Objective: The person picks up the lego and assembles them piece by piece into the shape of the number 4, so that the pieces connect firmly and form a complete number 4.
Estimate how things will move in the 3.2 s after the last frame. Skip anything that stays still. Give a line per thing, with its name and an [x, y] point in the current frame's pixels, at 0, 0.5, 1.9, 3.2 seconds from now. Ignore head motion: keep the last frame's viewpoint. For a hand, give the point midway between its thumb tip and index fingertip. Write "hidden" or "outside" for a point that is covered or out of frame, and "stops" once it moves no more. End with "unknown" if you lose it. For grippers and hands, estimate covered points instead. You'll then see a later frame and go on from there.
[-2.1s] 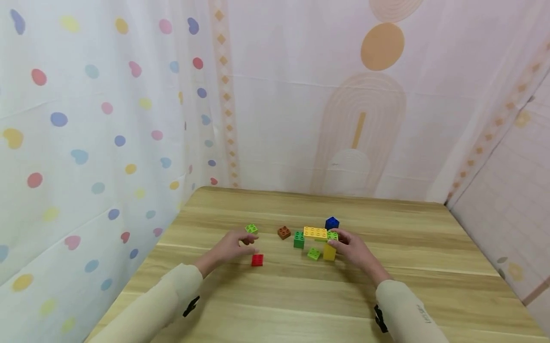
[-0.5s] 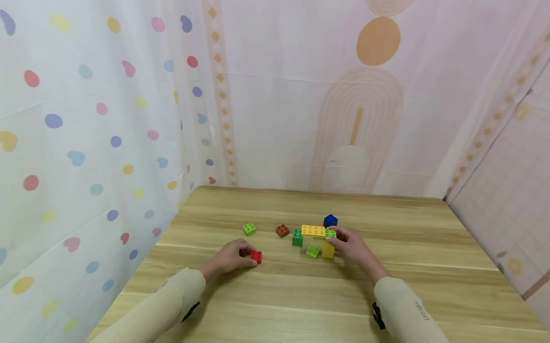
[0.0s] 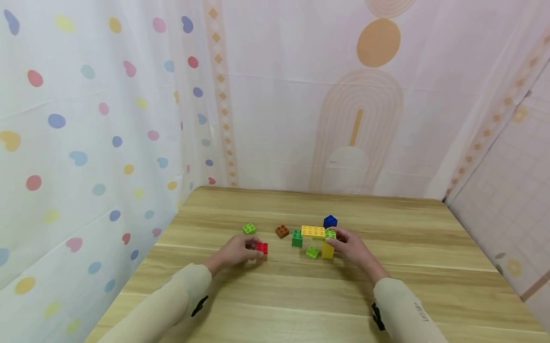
red lego brick: [262, 249] [275, 240] [298, 239] [307, 238]
left hand: [251, 249] [262, 240] [285, 238] [293, 232]

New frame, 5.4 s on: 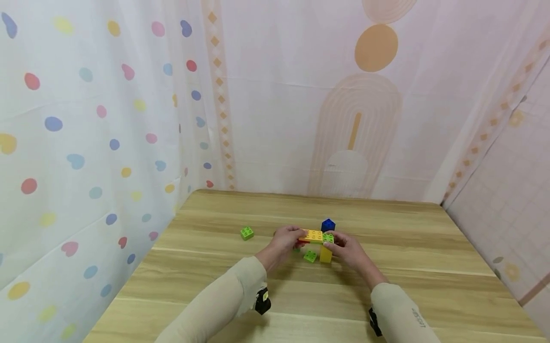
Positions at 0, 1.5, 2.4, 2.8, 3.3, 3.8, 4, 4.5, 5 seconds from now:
red lego brick: [304, 243] [305, 240] [306, 231] [310, 226] stops
left hand: [294, 231] [282, 219] [280, 238] [287, 245] [298, 253] [301, 257] [300, 257] [296, 255] [293, 253]

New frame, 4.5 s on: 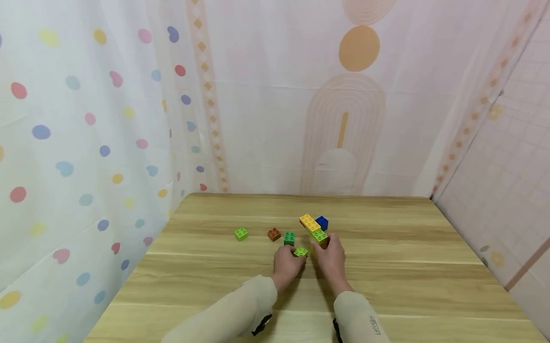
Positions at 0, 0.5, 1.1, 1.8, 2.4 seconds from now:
red lego brick: [303, 225] [303, 225] [300, 227] [295, 231] [295, 237]
lime green lego brick: [301, 252] [297, 250] [287, 243] [283, 223] [297, 216]
left hand: [289, 254] [286, 251] [275, 243] [272, 223] [286, 217]

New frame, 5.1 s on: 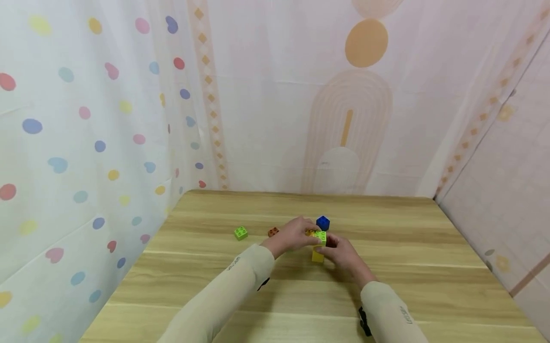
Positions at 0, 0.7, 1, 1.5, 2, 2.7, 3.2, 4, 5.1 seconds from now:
dark green lego brick: [289, 243] [289, 243] [289, 243] [289, 243] [289, 243] [289, 243] [287, 240] [284, 227] [282, 210]
left hand: [308, 236] [308, 237] [307, 234] [280, 206] [269, 222] [276, 234] [277, 237] [273, 225] [271, 209]

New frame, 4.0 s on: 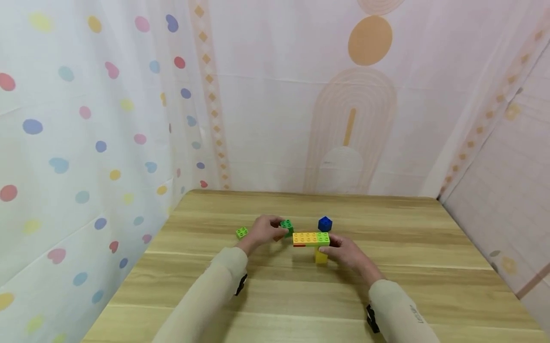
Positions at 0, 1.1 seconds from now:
dark green lego brick: [286, 228] [284, 211]
left hand: [275, 226] [273, 209]

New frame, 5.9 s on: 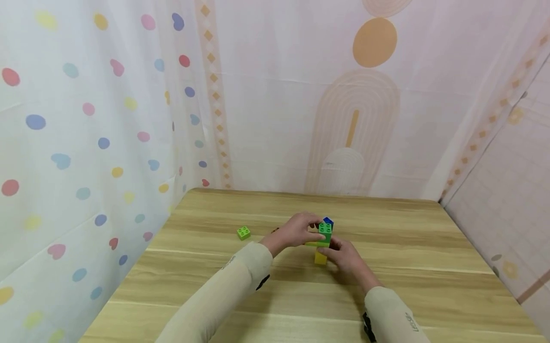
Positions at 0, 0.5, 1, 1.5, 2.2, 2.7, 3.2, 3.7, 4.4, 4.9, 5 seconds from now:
yellow and lime lego assembly: [320, 249] [308, 246] [301, 245] stops
lime green lego brick: [324, 244] [311, 242] [306, 241] stops
dark green lego brick: [325, 232] [312, 230] [306, 230] stops
left hand: [312, 235] [301, 231] [294, 230] [267, 226] [269, 234] stops
right hand: [305, 242] [293, 239] [287, 240] [288, 241] [288, 241] [288, 241] [295, 242] [317, 229] [317, 223] stops

